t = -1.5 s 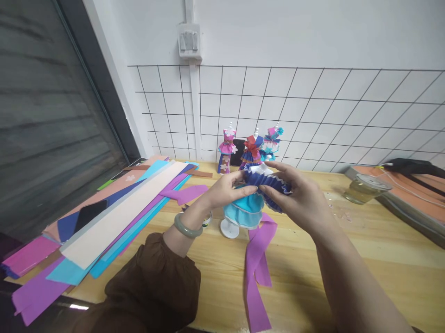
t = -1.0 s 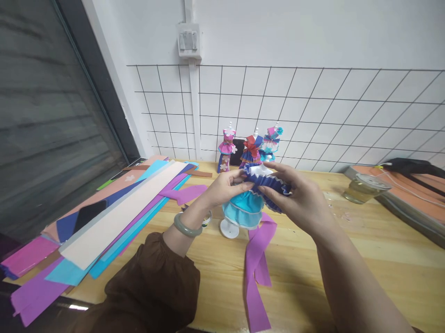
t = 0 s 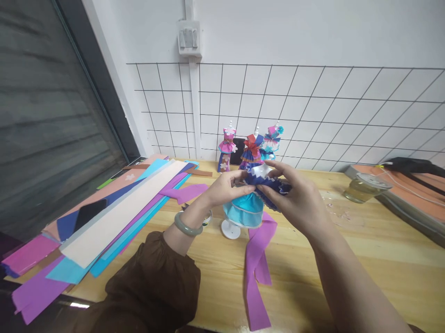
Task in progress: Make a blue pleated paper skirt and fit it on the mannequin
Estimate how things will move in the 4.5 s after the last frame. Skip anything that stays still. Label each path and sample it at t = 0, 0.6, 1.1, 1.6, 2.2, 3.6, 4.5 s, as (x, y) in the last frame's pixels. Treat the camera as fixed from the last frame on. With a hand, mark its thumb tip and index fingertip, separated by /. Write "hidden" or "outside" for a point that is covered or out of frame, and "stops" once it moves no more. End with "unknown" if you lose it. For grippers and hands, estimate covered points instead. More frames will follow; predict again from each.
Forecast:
dark blue pleated paper piece: (264, 182) (264, 183) (259, 182) (257, 182) (257, 182) (254, 178) (256, 176)
left hand: (257, 190)/(260, 178) (261, 194)/(262, 178) (253, 189)/(254, 171) (253, 189)/(253, 171) (253, 190)/(252, 173) (247, 181)/(247, 170) (250, 177)/(250, 169)
right hand: (263, 185)/(264, 162) (264, 187)/(265, 161) (261, 188)/(264, 163) (262, 185)/(261, 162) (262, 186)/(261, 161) (255, 183)/(260, 159) (254, 181)/(263, 157)

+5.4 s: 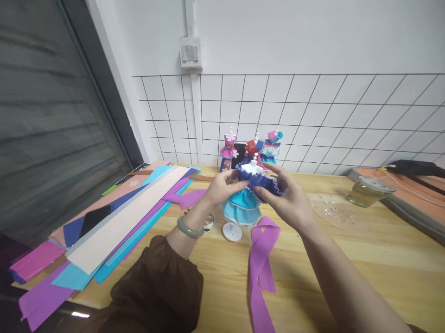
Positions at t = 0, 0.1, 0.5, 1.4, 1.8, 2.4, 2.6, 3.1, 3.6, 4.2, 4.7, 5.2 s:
left hand: (251, 184)/(251, 174) (251, 185)/(251, 174) (252, 184)/(251, 171) (251, 185)/(252, 173) (251, 185)/(252, 174) (251, 185)/(253, 173) (252, 185)/(253, 174) (251, 184)/(252, 173) (251, 186)/(253, 174) (252, 185)/(247, 174) (255, 188)/(245, 184) (255, 189)/(249, 180)

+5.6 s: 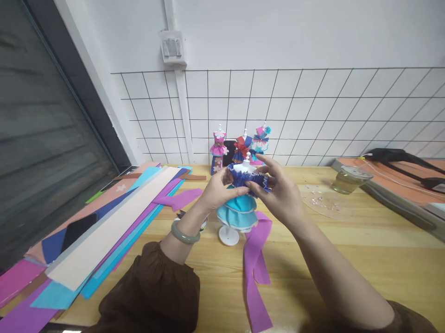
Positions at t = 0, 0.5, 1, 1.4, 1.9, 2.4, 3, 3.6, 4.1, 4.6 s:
left hand: (249, 189)/(242, 171) (242, 185)/(237, 169) (242, 185)/(238, 169) (245, 186)/(238, 168) (241, 187)/(236, 170) (242, 186)/(236, 168) (238, 182)/(231, 165) (236, 181)/(231, 166) (237, 182)/(232, 166) (240, 184)/(235, 168)
right hand: (251, 184)/(256, 155) (249, 186)/(255, 157) (250, 184)/(252, 156) (249, 184)/(250, 157) stops

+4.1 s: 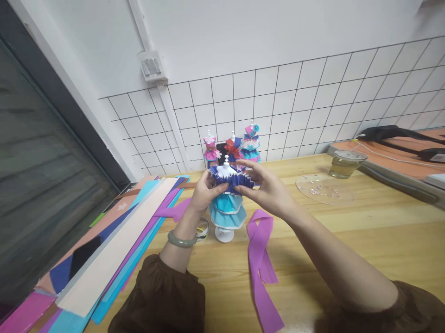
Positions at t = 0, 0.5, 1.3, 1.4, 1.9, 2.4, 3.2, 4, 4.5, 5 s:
left hand: (228, 185)/(223, 170) (232, 186)/(225, 171) (231, 183)/(224, 170) (230, 182)/(223, 171) (230, 184)/(228, 173) (234, 188)/(232, 175) (228, 185)/(227, 173) (228, 187)/(230, 178) stops
right hand: (238, 188)/(235, 162) (237, 187)/(236, 161) (239, 191)/(239, 158) (239, 188)/(240, 162) (235, 186)/(239, 180) (238, 184)/(239, 179) (237, 184)/(233, 186) (235, 185)/(234, 187) (236, 183)/(235, 187) (235, 184)/(237, 188)

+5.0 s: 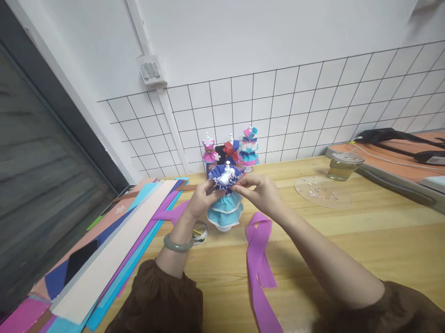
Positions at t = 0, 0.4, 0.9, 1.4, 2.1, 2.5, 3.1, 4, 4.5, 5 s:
left hand: (226, 190)/(227, 181) (223, 187)/(227, 181) (220, 179)/(227, 178) (222, 179)/(228, 177) (221, 178)/(226, 177) (222, 178)/(228, 178) (224, 178)/(230, 175) (231, 181)/(230, 175) (228, 185)/(235, 183) (232, 188)/(234, 179)
right hand: (233, 187)/(235, 191) (232, 186)/(234, 189) (236, 186)/(222, 179) (237, 187)/(224, 179) (239, 184)/(226, 178) (235, 186)/(226, 178) (238, 184)/(229, 180) (233, 186)/(226, 182) (235, 182)/(232, 182) (236, 185)/(232, 184)

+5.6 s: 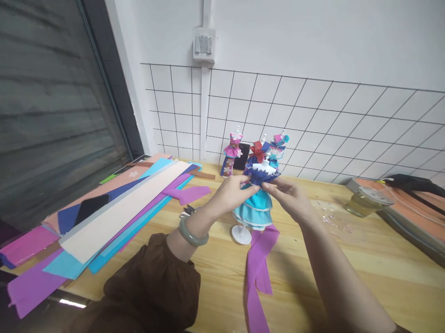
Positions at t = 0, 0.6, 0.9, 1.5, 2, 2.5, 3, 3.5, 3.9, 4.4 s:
left hand: (261, 187)/(261, 185) (259, 184)/(260, 178) (261, 186)/(263, 182) (262, 186)/(255, 173) (261, 186)/(266, 186) (256, 179)/(259, 182) (258, 183)/(262, 184) (262, 186)/(263, 183) (262, 185)/(265, 186) (266, 189)/(264, 185)

